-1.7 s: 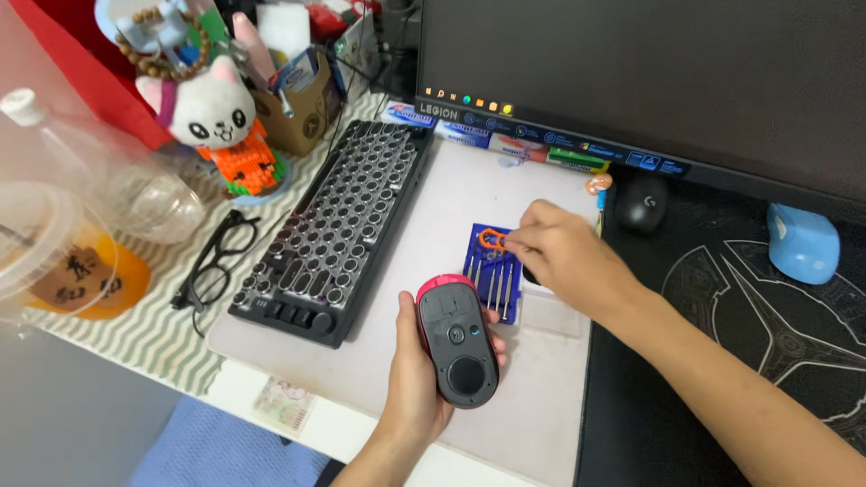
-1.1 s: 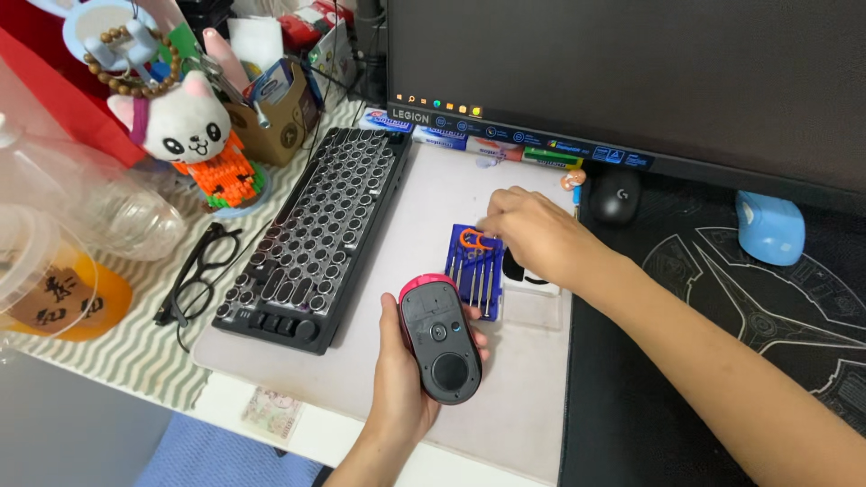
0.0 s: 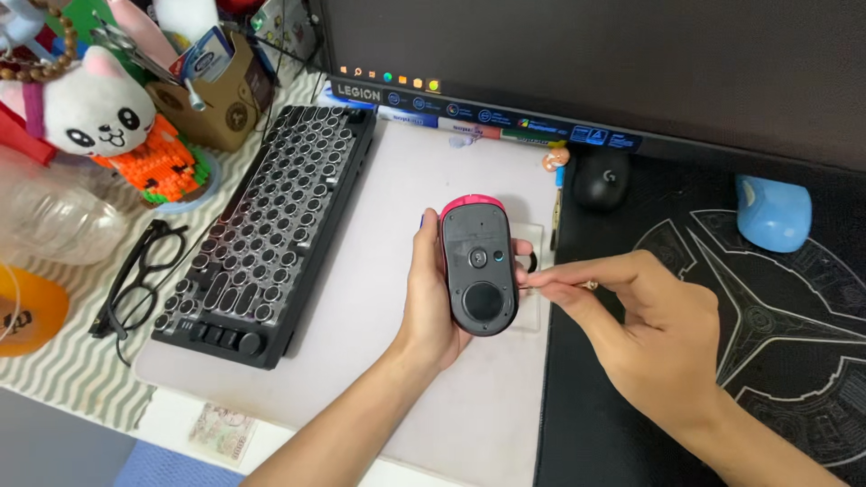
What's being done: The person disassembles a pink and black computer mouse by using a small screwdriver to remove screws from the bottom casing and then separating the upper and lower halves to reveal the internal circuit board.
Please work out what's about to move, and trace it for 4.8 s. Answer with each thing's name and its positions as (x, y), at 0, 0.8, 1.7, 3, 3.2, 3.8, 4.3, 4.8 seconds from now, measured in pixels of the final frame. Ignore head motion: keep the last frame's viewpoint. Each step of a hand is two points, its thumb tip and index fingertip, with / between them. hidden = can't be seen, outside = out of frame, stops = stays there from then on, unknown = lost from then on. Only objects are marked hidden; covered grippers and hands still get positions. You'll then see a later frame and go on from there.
small silver screwdriver: (562, 284) (548, 310) (541, 304) (541, 302) (540, 303) (539, 302) (525, 293) (523, 291)
left hand: (430, 212)/(507, 224) (424, 217)/(510, 239) (415, 218)/(504, 236) (420, 218)/(505, 236) (421, 219)/(506, 235) (421, 223)/(501, 237) (420, 222)/(496, 235) (429, 226)/(492, 251)
right hand: (551, 284)/(554, 278) (526, 310)/(539, 302) (526, 303)/(532, 300) (532, 302)/(536, 300) (533, 305)/(534, 301) (538, 312)/(532, 297) (551, 309)/(523, 289) (539, 298)/(516, 274)

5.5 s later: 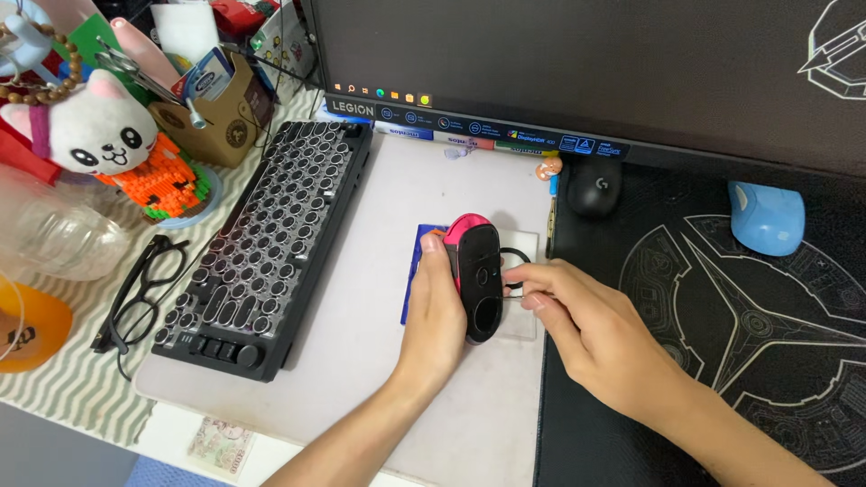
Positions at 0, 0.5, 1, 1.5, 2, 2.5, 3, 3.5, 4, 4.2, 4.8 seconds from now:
small silver screwdriver: (520, 298) (541, 294) (521, 312) (544, 298) (568, 283) (593, 268) (572, 266) (527, 312) (529, 309) (531, 310) (538, 309)
left hand: (430, 237)/(490, 257) (437, 236)/(496, 251) (433, 235)/(497, 253) (431, 237)/(504, 258) (403, 227)/(490, 247) (504, 265)/(494, 254) (487, 257)/(491, 238) (426, 231)/(505, 243) (434, 237)/(510, 243) (434, 239)/(503, 235) (449, 254)/(475, 211)
right hand: (534, 301)/(507, 277) (547, 303)/(529, 276) (539, 310)/(525, 318) (510, 314)/(509, 302) (534, 313)/(519, 300) (552, 280)/(578, 255) (567, 270)/(551, 263) (517, 319)/(503, 308) (518, 316)/(506, 304) (526, 313)/(507, 305) (530, 313)/(528, 338)

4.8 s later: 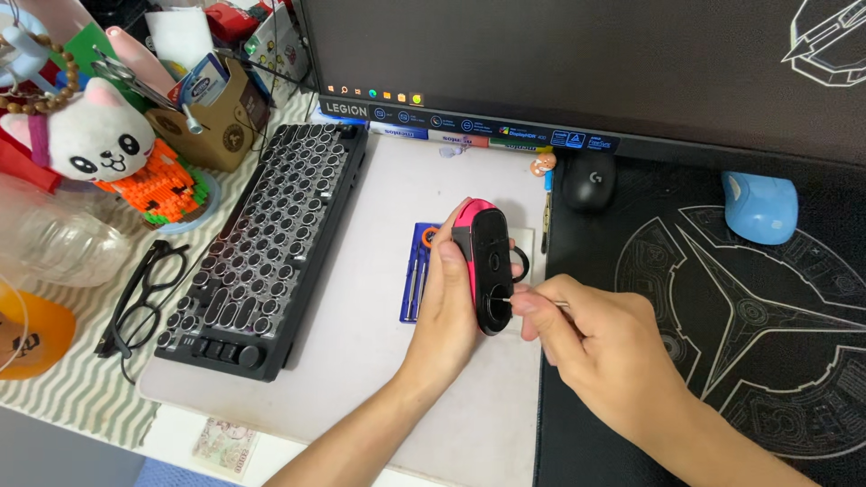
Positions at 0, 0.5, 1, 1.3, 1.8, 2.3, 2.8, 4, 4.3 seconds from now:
pink and black computer mouse: (486, 266) (485, 266) (486, 261) (486, 261) (484, 259) (485, 260) (484, 260) (511, 275) (514, 266)
small silver screwdriver: (534, 302) (528, 301) (526, 293) (536, 291) (540, 290) (540, 292) (538, 290) (514, 295) (513, 297)
left hand: (445, 250)/(471, 207) (452, 250)/(464, 205) (468, 251)/(466, 202) (469, 250)/(465, 203) (474, 254)/(466, 204) (478, 255)/(469, 205) (479, 254)/(468, 205) (470, 234)/(528, 238) (486, 243)/(510, 216)
right hand: (526, 305)/(525, 330) (534, 309)/(511, 302) (532, 294)/(521, 267) (520, 298)/(516, 276) (527, 291)/(517, 277) (532, 290)/(517, 278) (521, 301)/(513, 279) (520, 298)/(509, 293) (524, 298)/(517, 292)

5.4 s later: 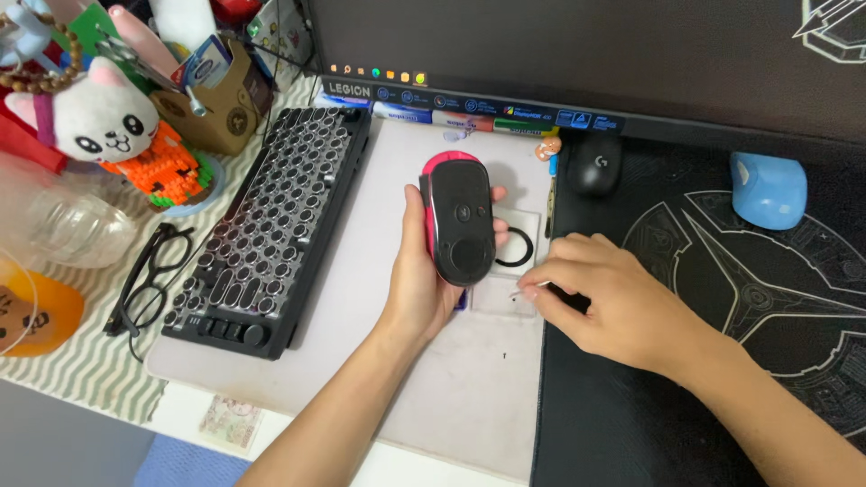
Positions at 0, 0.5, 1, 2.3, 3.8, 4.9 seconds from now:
pink and black computer mouse: (457, 218) (431, 212) (455, 221) (472, 228) (458, 225) (460, 226)
small silver screwdriver: (532, 288) (507, 345) (572, 231) (526, 286) (510, 285) (509, 275)
left hand: (411, 189)/(485, 178) (383, 185)/(448, 168) (407, 191)/(486, 195) (415, 203)/(507, 211) (407, 213)/(481, 211) (414, 221)/(481, 216)
right hand: (524, 302)/(517, 291) (507, 338)/(500, 338) (568, 247)/(542, 233) (506, 286)/(518, 287) (513, 295)/(510, 281) (514, 280)/(496, 269)

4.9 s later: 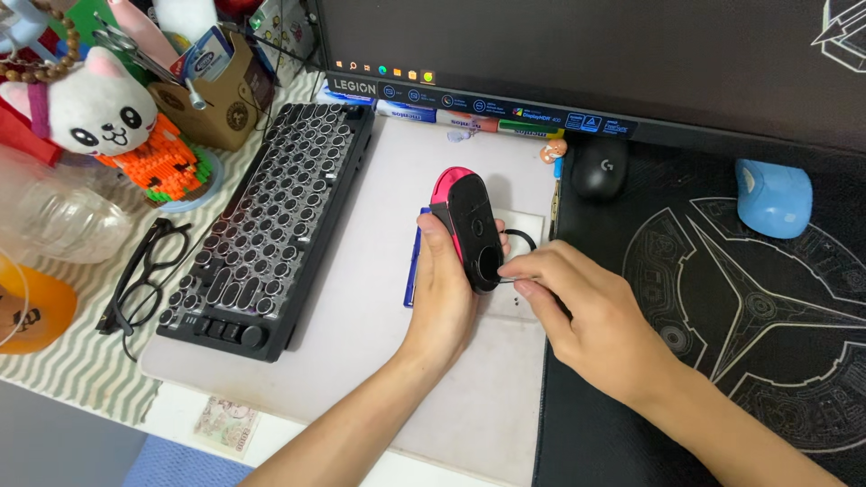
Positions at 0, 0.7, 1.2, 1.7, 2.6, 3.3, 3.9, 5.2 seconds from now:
pink and black computer mouse: (468, 227) (470, 227) (476, 227) (480, 227) (463, 233) (500, 253) (513, 264) (526, 284)
small silver screwdriver: (518, 279) (528, 324) (526, 320) (528, 321) (560, 274) (592, 245) (602, 235) (581, 257)
left hand: (422, 222)/(488, 218) (423, 223)/(492, 216) (435, 221)/(491, 217) (438, 222)/(489, 215) (411, 207)/(494, 207) (446, 213)/(545, 245) (460, 220)/(559, 256) (480, 239)/(567, 267)
right hand: (523, 284)/(505, 272) (525, 292)/(500, 278) (527, 296)/(500, 283) (525, 305)/(503, 289) (554, 274)/(549, 269) (581, 254)/(594, 225) (594, 228)/(594, 232) (561, 256)/(569, 257)

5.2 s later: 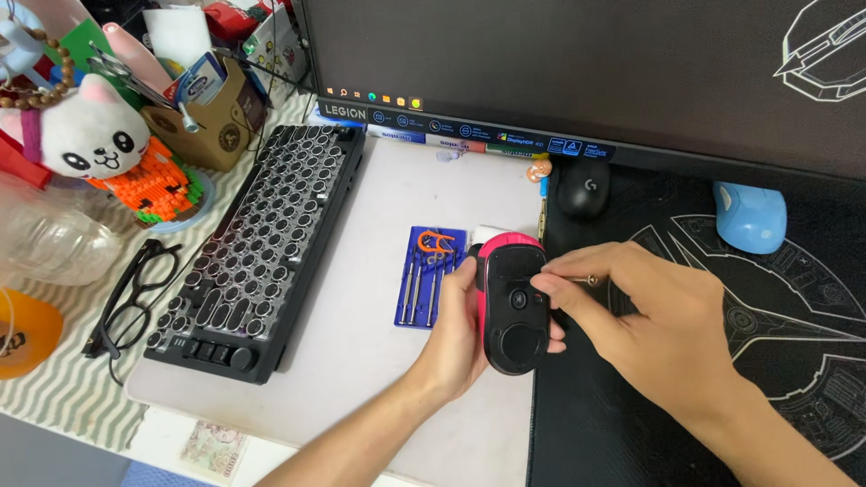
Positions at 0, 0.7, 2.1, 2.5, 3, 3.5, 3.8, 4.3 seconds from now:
pink and black computer mouse: (514, 303) (511, 308) (499, 300) (496, 300) (495, 299) (496, 295) (493, 287) (466, 271)
small silver screwdriver: (566, 279) (561, 281) (541, 280) (553, 287) (549, 285) (545, 278) (563, 270) (553, 264)
left hand: (469, 259)/(554, 286) (485, 269)/(519, 257) (473, 254)/(502, 227) (475, 253)/(504, 237) (474, 252)/(501, 259) (485, 253)/(506, 258) (501, 262)/(515, 262) (438, 227)/(498, 236)
right hand: (547, 277)/(554, 279) (550, 282)/(555, 295) (553, 273)/(548, 256) (541, 295)/(535, 257) (528, 289)/(523, 283) (534, 282)/(523, 271) (546, 281)/(530, 274) (551, 273)/(533, 264)

